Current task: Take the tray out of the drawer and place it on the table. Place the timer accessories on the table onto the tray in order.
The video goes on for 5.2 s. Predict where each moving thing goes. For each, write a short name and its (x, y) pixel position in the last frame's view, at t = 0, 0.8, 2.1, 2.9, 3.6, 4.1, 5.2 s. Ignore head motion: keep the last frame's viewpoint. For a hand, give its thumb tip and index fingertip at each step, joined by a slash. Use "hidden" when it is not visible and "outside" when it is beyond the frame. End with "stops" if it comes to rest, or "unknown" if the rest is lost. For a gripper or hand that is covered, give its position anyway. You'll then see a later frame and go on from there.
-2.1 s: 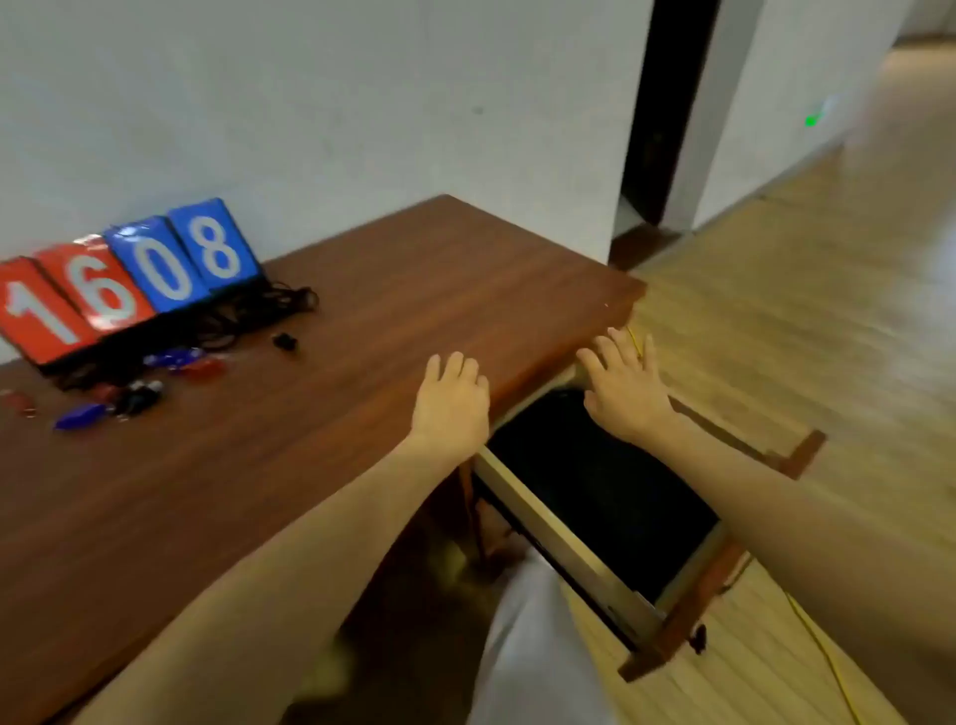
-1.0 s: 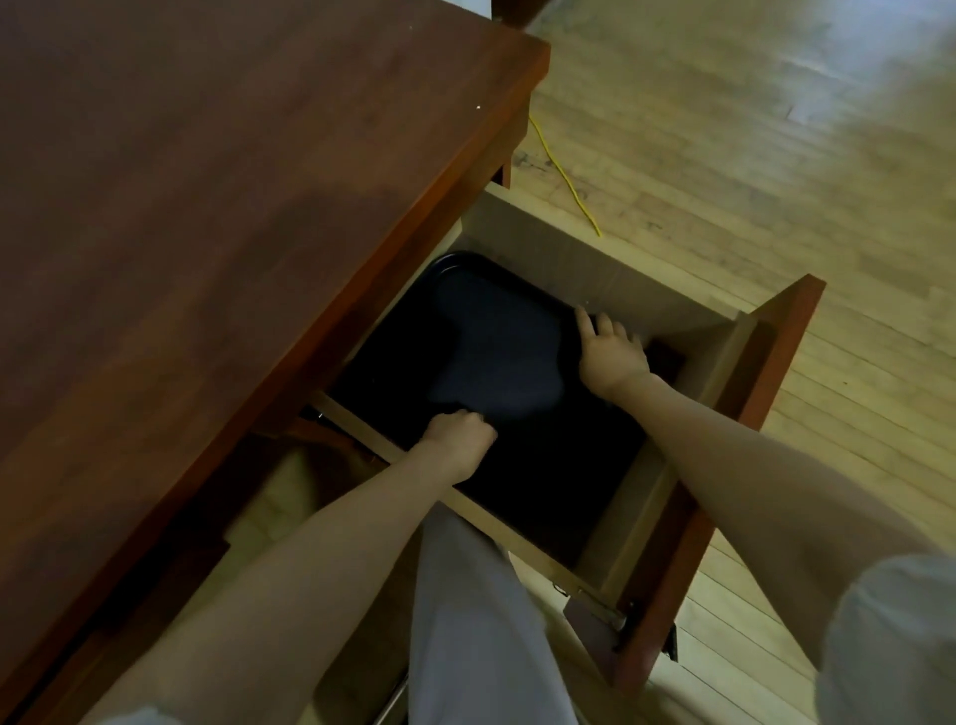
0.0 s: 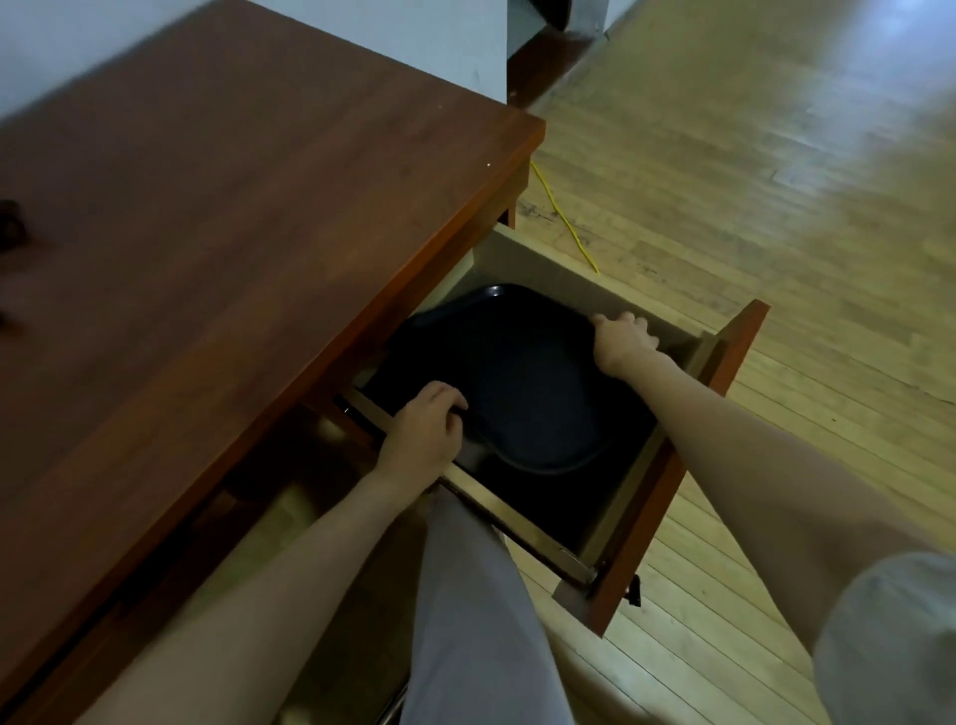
black plastic tray: (511, 380) (572, 448) outside outside outside outside outside
left hand: (455, 409)/(463, 404) (456, 476)/(477, 452) outside outside outside outside outside
right hand: (611, 348)/(597, 316) (691, 440)/(698, 423) (100, 447)/(84, 387) outside/(17, 496) outside outside outside

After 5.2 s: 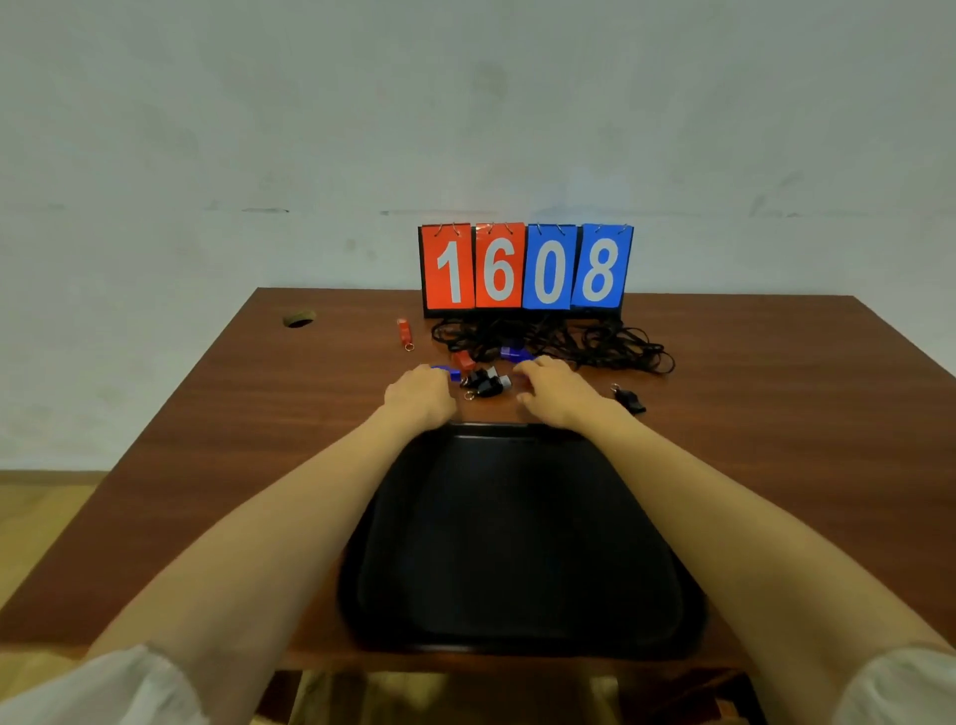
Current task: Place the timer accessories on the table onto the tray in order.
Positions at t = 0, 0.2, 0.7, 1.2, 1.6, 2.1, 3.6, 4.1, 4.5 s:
blue whistle: (447, 372) (447, 372) (440, 383) (473, 390) (470, 394) (456, 429) (403, 451) (402, 443) (404, 439)
blue whistle: (534, 370) (534, 370) (534, 370) (534, 370) (528, 374) (513, 376) (495, 462) (472, 468) (444, 454)
left hand: (450, 396)/(446, 392) (441, 382)/(442, 359) (431, 385)/(430, 372) (459, 398)/(460, 381) (462, 402)/(458, 388) (451, 438)/(456, 414) (388, 494)/(400, 457) (390, 470)/(396, 449) (390, 465)/(401, 438)
right hand: (517, 394)/(515, 365) (481, 364)/(473, 342) (463, 367)/(465, 355) (544, 386)/(544, 360) (531, 378)/(534, 357) (513, 378)/(511, 352) (489, 476)/(499, 450) (470, 481)/(460, 447) (435, 472)/(433, 438)

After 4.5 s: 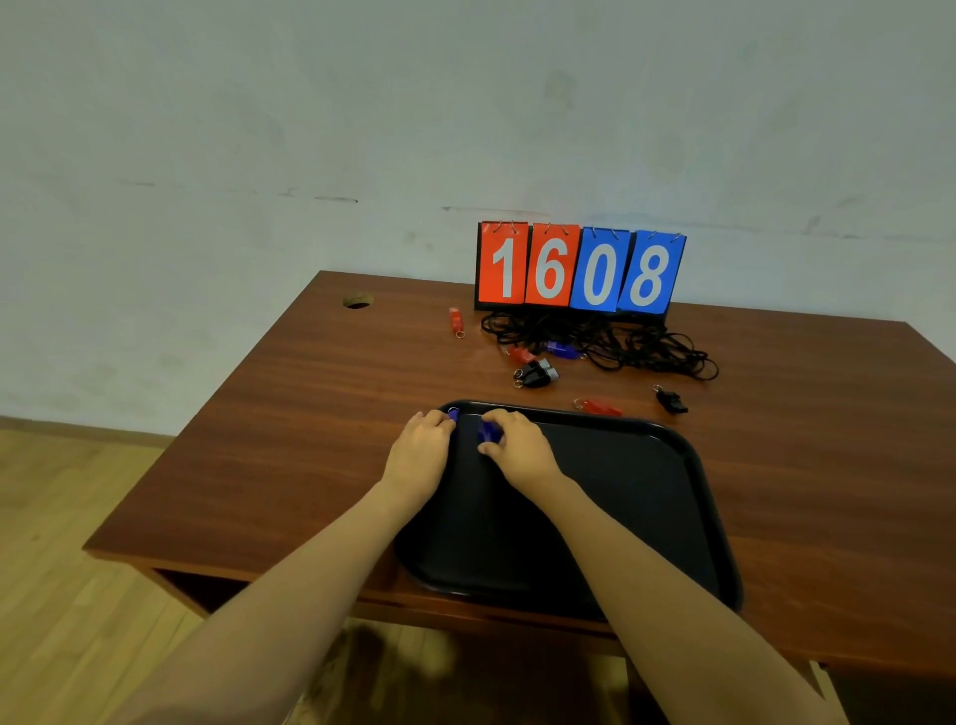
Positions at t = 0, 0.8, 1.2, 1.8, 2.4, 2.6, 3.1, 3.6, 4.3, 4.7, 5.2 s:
blue whistle: (563, 350) (563, 350) (563, 350) (563, 350) (553, 350) (559, 357) (583, 369) (555, 434) (512, 435) (498, 429) (502, 429)
red whistle: (521, 354) (521, 354) (521, 354) (521, 354) (519, 355) (518, 356) (509, 367) (499, 439) (473, 448) (467, 434) (475, 432)
left hand: (443, 434)/(453, 412) (452, 433)/(458, 404) (443, 458)/(449, 434) (508, 394)/(520, 376) (508, 354)/(522, 347) (503, 353)/(513, 341) (523, 376)/(516, 347) (498, 443)/(501, 419) (472, 443)/(472, 421) (467, 438)/(470, 406) (476, 436)/(476, 413)
right hand: (483, 446)/(482, 415) (474, 440)/(481, 411) (466, 445)/(482, 412) (576, 389)/(575, 377) (566, 359)/(557, 341) (571, 357)/(565, 339) (572, 361)/(583, 351) (562, 433)/(557, 414) (509, 446)/(509, 429) (497, 443)/(502, 413) (507, 450)/(510, 404)

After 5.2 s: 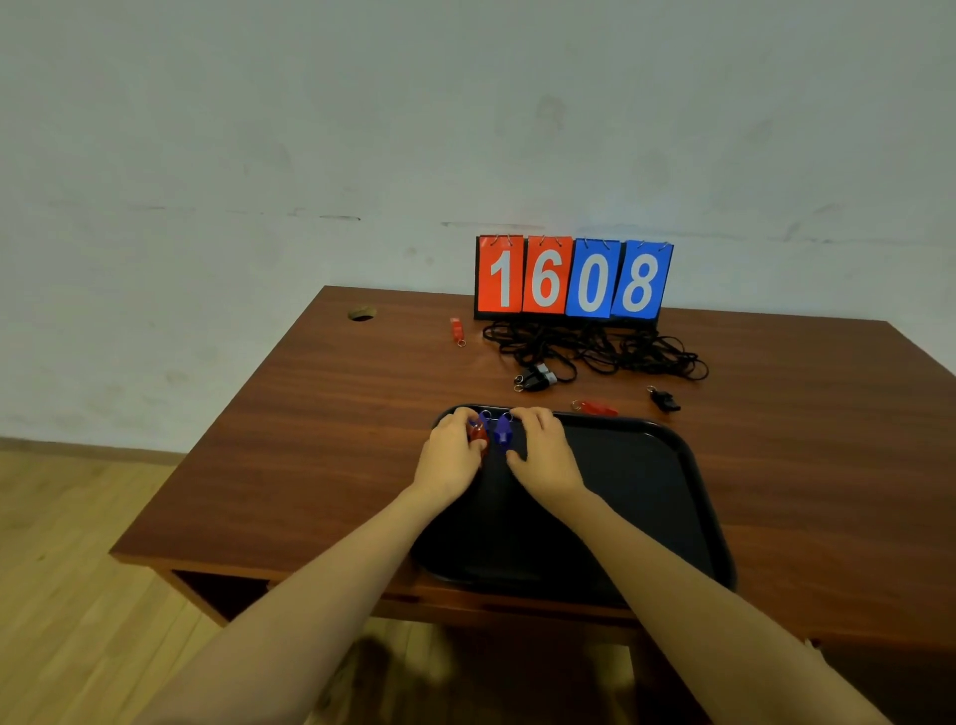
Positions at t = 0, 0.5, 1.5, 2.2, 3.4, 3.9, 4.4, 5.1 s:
red whistle: (478, 433) (536, 444) (527, 433) stops
red whistle: (457, 330) (457, 330) (457, 330) (457, 330) (460, 323) (487, 348) (551, 380) (575, 482)
red whistle: (597, 408) (597, 408) (597, 408) (597, 408) (569, 378) (565, 377) (613, 376) (618, 431)
left hand: (480, 436)/(479, 414) (529, 432)/(523, 417) (492, 441)/(508, 417) (490, 444)/(508, 416) (470, 344)/(465, 319) (489, 350)/(483, 338) (563, 383)/(546, 364) (582, 477)/(577, 448)
right hand: (509, 449)/(510, 406) (534, 467)/(535, 438) (518, 438)/(523, 413) (514, 442)/(526, 416) (581, 376)/(575, 376) (580, 375)/(573, 375) (609, 379)/(615, 353) (615, 434)/(620, 415)

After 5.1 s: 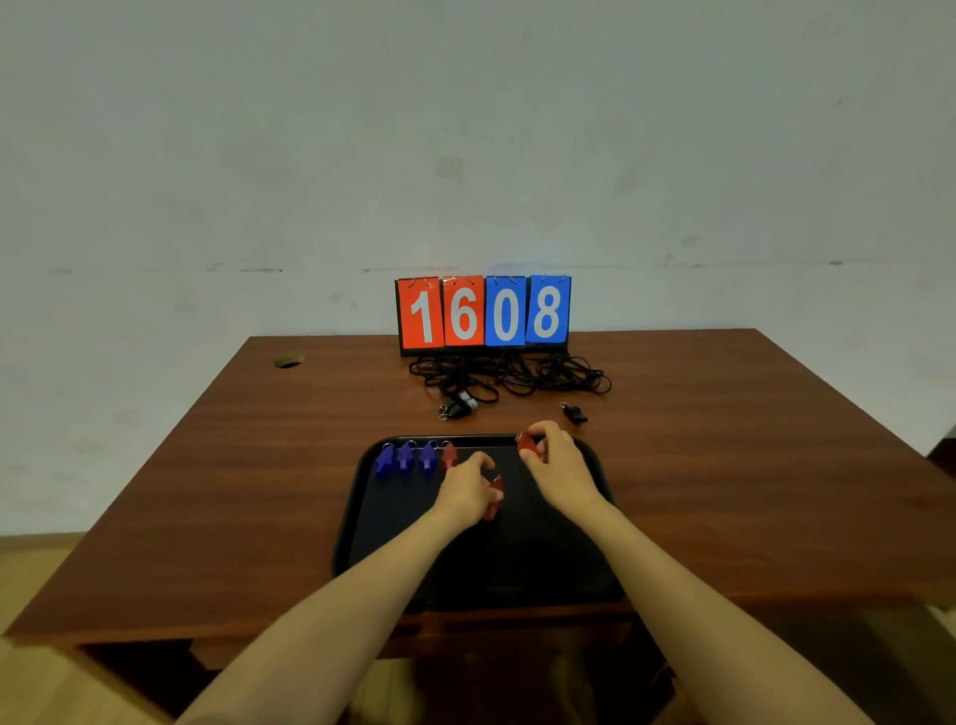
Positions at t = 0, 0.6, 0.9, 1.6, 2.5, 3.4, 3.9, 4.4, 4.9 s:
red whistle: (494, 496) (494, 502) (487, 470) (470, 452) stops
red whistle: (527, 444) (519, 459) (522, 460) (494, 449) (488, 454) stops
black whistle with gray tip: (456, 404) (456, 404) (456, 404) (456, 404) (456, 404) (456, 404) (456, 400) (454, 402) (475, 401)
black whistle with gray tip: (463, 410) (463, 410) (463, 410) (463, 410) (463, 410) (463, 410) (468, 405) (478, 411) (546, 394)
left hand: (499, 490)/(494, 465) (497, 502)/(503, 476) (488, 473)/(486, 455) (472, 459)/(472, 451) (467, 460)/(467, 452) (460, 438)/(471, 414) (441, 403)/(449, 379) (446, 401)/(453, 401) (481, 402)/(477, 394)
right hand: (524, 447)/(528, 429) (516, 463)/(524, 451) (516, 462)/(521, 458) (482, 453)/(492, 439) (488, 465)/(487, 436) (516, 443)/(509, 420) (481, 405)/(468, 387) (481, 410)/(487, 399) (543, 397)/(542, 369)

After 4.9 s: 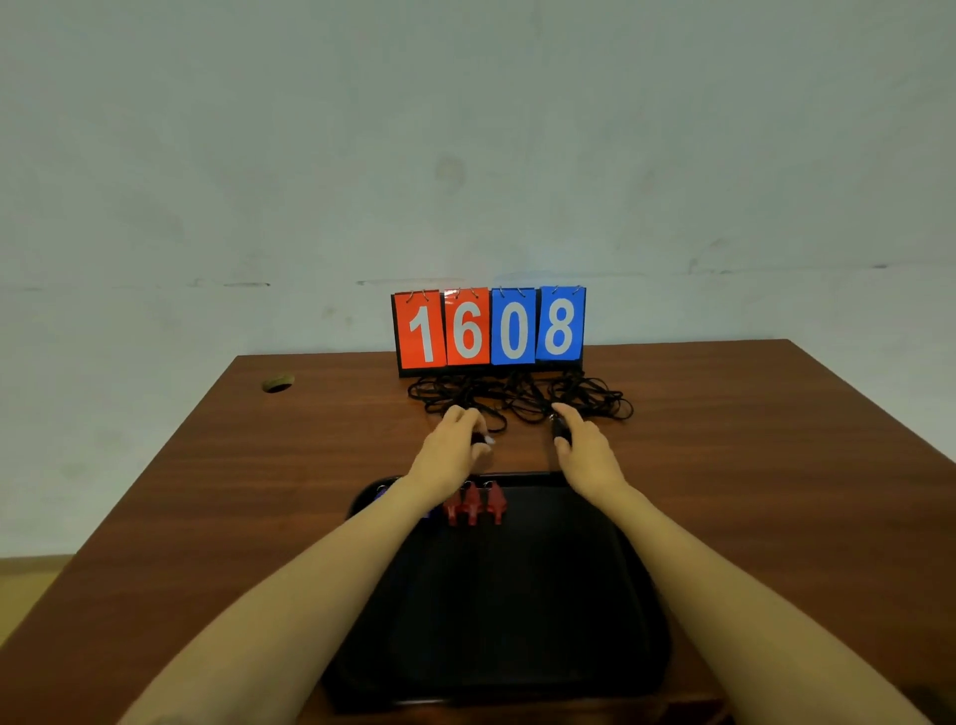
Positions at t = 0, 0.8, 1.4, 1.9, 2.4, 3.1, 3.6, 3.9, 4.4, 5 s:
black whistle with gray tip: (481, 438) (538, 567) (539, 529) (522, 512) (519, 506) (519, 507) hidden hidden hidden hidden
black whistle with gray tip: (562, 428) (579, 516) (572, 515) (543, 496) (538, 500) (542, 504) stops
black whistle: (592, 446) (592, 446) (592, 446) (592, 446) (592, 446) (592, 446) (594, 447) (585, 442) (591, 444) (569, 503)
left hand: (488, 441)/(483, 431) (538, 560)/(544, 534) (530, 536)/(545, 511) (520, 505)/(525, 491) (522, 512)/(522, 479) (518, 509)/(521, 484) (559, 513)/(553, 483) (551, 503)/(546, 483) stops
right hand: (559, 434)/(557, 400) (572, 522)/(578, 508) (566, 514)/(575, 504) (543, 491)/(554, 492) (539, 510)/(544, 483) (547, 511)/(539, 479) (615, 464)/(606, 435) (599, 453)/(582, 424) (594, 449)/(590, 430) (576, 514)/(570, 483)

